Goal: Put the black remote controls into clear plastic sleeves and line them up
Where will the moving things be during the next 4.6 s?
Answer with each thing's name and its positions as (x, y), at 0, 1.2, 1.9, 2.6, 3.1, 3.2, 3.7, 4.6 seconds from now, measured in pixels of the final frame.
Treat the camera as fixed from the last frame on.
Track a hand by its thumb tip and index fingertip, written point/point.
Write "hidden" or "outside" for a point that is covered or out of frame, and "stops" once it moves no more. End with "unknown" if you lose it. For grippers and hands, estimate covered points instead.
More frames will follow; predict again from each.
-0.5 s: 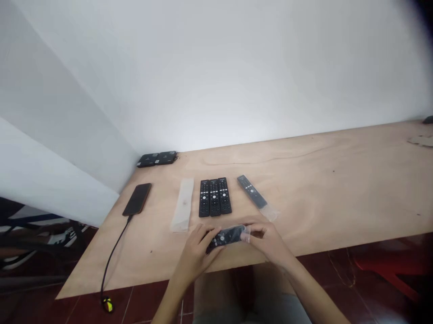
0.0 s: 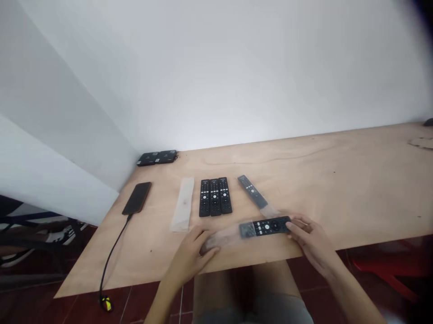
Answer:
black remote control: (265, 227) (236, 194) stops
clear plastic sleeve: (229, 236) (227, 239) (235, 239) (224, 227) (182, 201) stops
black remote in clear sleeve: (254, 193) (254, 193) (254, 193) (254, 193) (254, 193) (254, 193) (254, 193) (257, 242)
left hand: (216, 247)/(217, 233) (214, 245)/(218, 232) (210, 236)/(209, 242) (219, 226)/(216, 219) (183, 190)/(181, 188) (183, 190)/(180, 186) (192, 196)/(191, 185) (244, 258)/(246, 233)
right hand: (287, 223)/(285, 218) (234, 219)/(233, 219) (259, 227)/(251, 217) (230, 227)/(229, 231) (235, 222)/(233, 232) (234, 222)/(233, 232) (241, 219)/(237, 225) (273, 249)/(266, 241)

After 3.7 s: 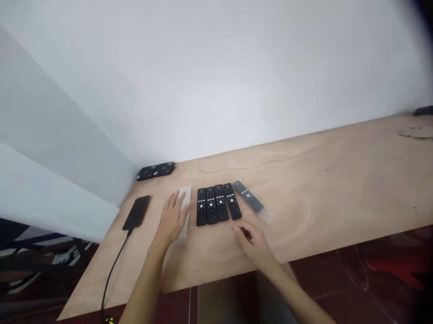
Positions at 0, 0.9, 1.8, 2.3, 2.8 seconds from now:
black remote in clear sleeve: (250, 198) (255, 249) (220, 247) (221, 246) (229, 248)
left hand: (189, 207)/(188, 195) (242, 265)/(243, 240) (210, 257)/(210, 241) (210, 257)/(212, 242) (212, 259)/(215, 245)
right hand: (236, 226)/(233, 232) (270, 254)/(262, 246) (247, 233)/(243, 237) (236, 239)/(238, 242) (251, 238)/(253, 239)

